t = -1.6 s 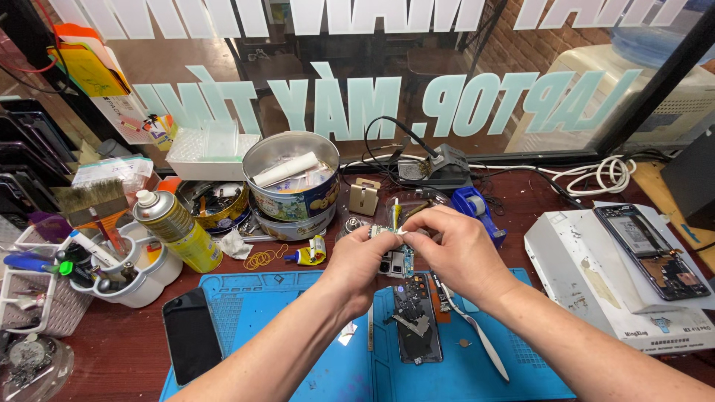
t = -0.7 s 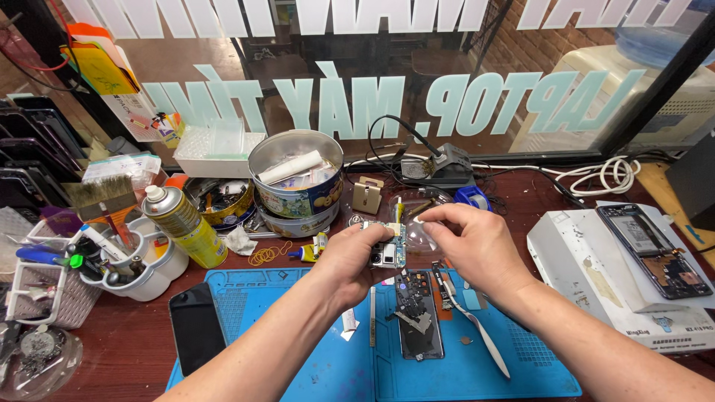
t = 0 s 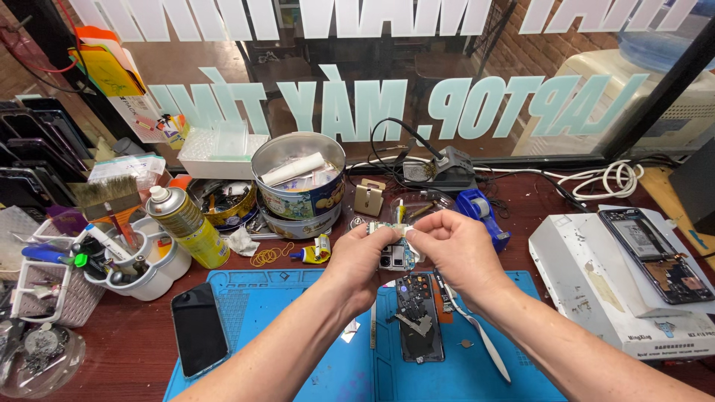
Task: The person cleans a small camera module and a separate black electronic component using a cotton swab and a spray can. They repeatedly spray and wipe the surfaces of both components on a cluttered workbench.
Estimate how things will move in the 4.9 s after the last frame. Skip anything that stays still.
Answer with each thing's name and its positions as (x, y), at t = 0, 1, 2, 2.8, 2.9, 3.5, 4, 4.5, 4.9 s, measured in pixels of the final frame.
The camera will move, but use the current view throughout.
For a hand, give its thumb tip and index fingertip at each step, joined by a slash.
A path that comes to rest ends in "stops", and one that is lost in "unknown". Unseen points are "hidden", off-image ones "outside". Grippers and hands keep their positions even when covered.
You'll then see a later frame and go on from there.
small white wipe: (410, 238) (406, 252) (402, 247) (416, 245) (416, 246) (410, 245) (408, 242) stops

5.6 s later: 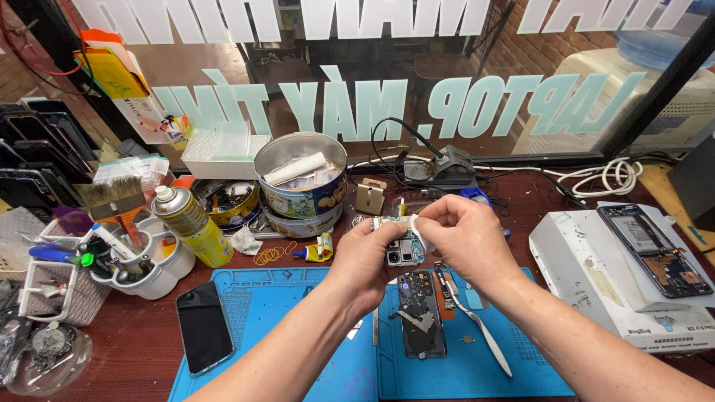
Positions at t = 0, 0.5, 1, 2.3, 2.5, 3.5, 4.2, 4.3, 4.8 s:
phone circuit board with camera module: (401, 243) (398, 245) (398, 250) (373, 261) (374, 271) (354, 279) stops
small white wipe: (417, 230) (422, 226) (419, 227) (408, 276) (408, 288) (486, 306) (497, 303) stops
white toothbrush: (477, 320) (477, 320) (477, 320) (477, 320) (477, 320) (477, 320) (477, 320) (505, 299) (519, 251)
small black electronic component: (406, 287) (406, 287) (406, 287) (406, 287) (406, 287) (406, 287) (401, 275) (403, 275) (412, 258)
left hand: (399, 226)/(402, 222) (399, 230)/(401, 228) (403, 234)/(404, 233) (378, 277)/(344, 221) (384, 298)/(352, 226) (347, 298)/(339, 249) (396, 278)/(390, 265) (400, 284)/(390, 268) (399, 260)/(392, 254)
right hand: (417, 222)/(419, 224) (422, 216)/(422, 217) (417, 220)/(419, 218) (399, 259)/(395, 264) (401, 268)/(396, 273) (479, 291)/(478, 297) (475, 316)/(483, 313) (463, 339)/(473, 326) (476, 292)/(471, 289)

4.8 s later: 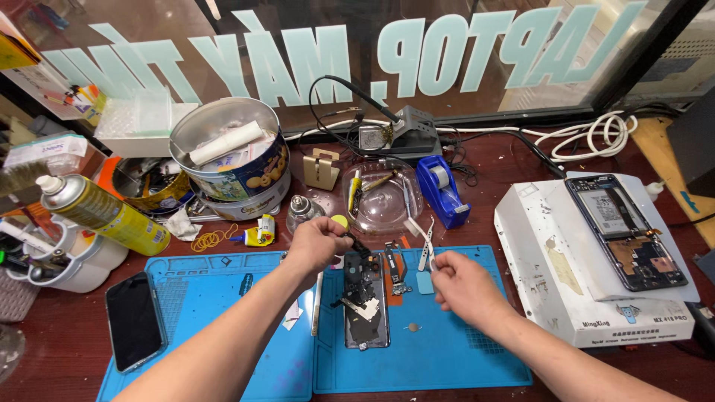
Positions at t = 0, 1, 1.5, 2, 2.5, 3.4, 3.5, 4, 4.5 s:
white toothbrush: (431, 252) (333, 224) (298, 237) (350, 211) (249, 199) (32, 197) (36, 194) (34, 191) (32, 185)
small black electronic component: (355, 242) (319, 228) (300, 236) (296, 237) (220, 246) (97, 235) (99, 232) (114, 225) (126, 214)
left hand: (352, 240)/(346, 234) (312, 225)/(316, 216) (302, 211)/(317, 202) (290, 211)/(301, 202) (229, 231)/(232, 208) (114, 237)/(132, 209) (115, 235)/(135, 207) (134, 230)/(157, 201) (145, 217)/(164, 186)
right hand: (432, 274)/(430, 270) (350, 224)/(350, 231) (353, 227)/(347, 211) (374, 209)/(376, 228) (295, 194)/(284, 191) (133, 198)/(103, 167) (123, 191)/(108, 169) (122, 191)/(105, 168) (173, 189)/(159, 149)

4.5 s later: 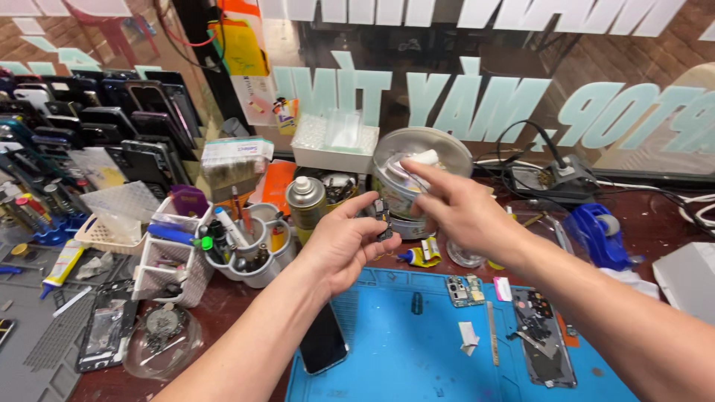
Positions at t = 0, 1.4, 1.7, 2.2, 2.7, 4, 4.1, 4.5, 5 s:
white toothbrush: (430, 190) (567, 283) (535, 264) (702, 299) outside outside outside outside outside
small black electronic component: (382, 220) (506, 280) (509, 282) (625, 284) outside outside outside outside outside
left hand: (381, 224)/(376, 196) (510, 279)/(503, 243) (510, 287)/(506, 248) (635, 281)/(632, 251) outside outside outside outside outside
right hand: (422, 204)/(408, 164) (553, 285)/(540, 246) (538, 279)/(515, 233) (705, 319)/(689, 269) outside outside outside outside outside

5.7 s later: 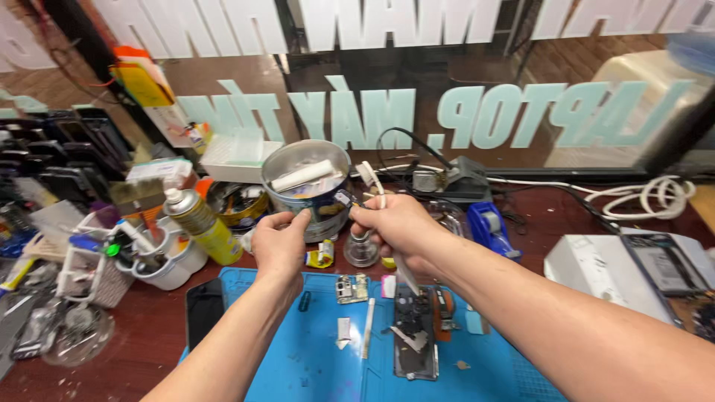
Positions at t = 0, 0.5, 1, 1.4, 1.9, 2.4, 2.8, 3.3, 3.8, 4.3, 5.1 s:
white toothbrush: (389, 228) (344, 228) (422, 220) (658, 218) outside outside (650, 269) (599, 188) (594, 193) (591, 193) (647, 269)
small black electronic component: (345, 201) (307, 214) (394, 195) (638, 169) outside (687, 189) (607, 228) (554, 258) (555, 241) (599, 238) (601, 275)
yellow spray can: (204, 228) (199, 225) (279, 179) (522, 167) (543, 213) (535, 212) (564, 211) stops
left hand: (310, 211)/(295, 215) (214, 207)/(158, 204) (299, 150)/(253, 138) (550, 159)/(497, 133) (573, 199)/(523, 184) (558, 217)/(503, 181) (582, 214)/(590, 230) (549, 245)/(556, 246) (556, 234)/(549, 221) (601, 226)/(612, 212) (612, 257)/(618, 248)
right hand: (354, 214)/(360, 222) (312, 226)/(315, 232) (395, 209)/(388, 218) (629, 184)/(621, 190) outside (683, 200)/(682, 212) (610, 240)/(607, 253) (584, 187)/(567, 167) (580, 197)/(562, 171) (577, 196)/(560, 170) (658, 267)/(616, 220)

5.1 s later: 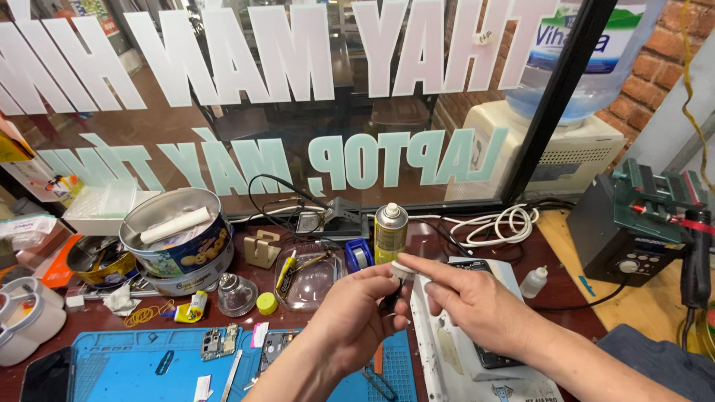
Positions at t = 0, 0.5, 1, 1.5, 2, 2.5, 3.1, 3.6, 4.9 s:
white toothbrush: (430, 286) (418, 290) (415, 290) (417, 284) (415, 282) (420, 277) (421, 292) (413, 283) (432, 269)
small black electronic component: (393, 296) (388, 310) (389, 309) (373, 298) (374, 300) (376, 297) (369, 306) (369, 296) (374, 286)
left hand: (398, 280)/(410, 270) (398, 291)/(402, 274) (394, 291)/(398, 280) (378, 279)/(387, 275) (377, 287)/(387, 279) (376, 286)/(387, 281) (374, 291)/(385, 284) (374, 275)/(380, 283) (377, 274)/(393, 265)
right hand: (435, 283)/(410, 245) (428, 290)/(396, 251) (415, 288)/(387, 256) (424, 284)/(398, 252) (421, 292)/(393, 261) (421, 289)/(396, 262) (425, 291)/(408, 269) (416, 290)/(400, 267) (428, 283)/(415, 266)

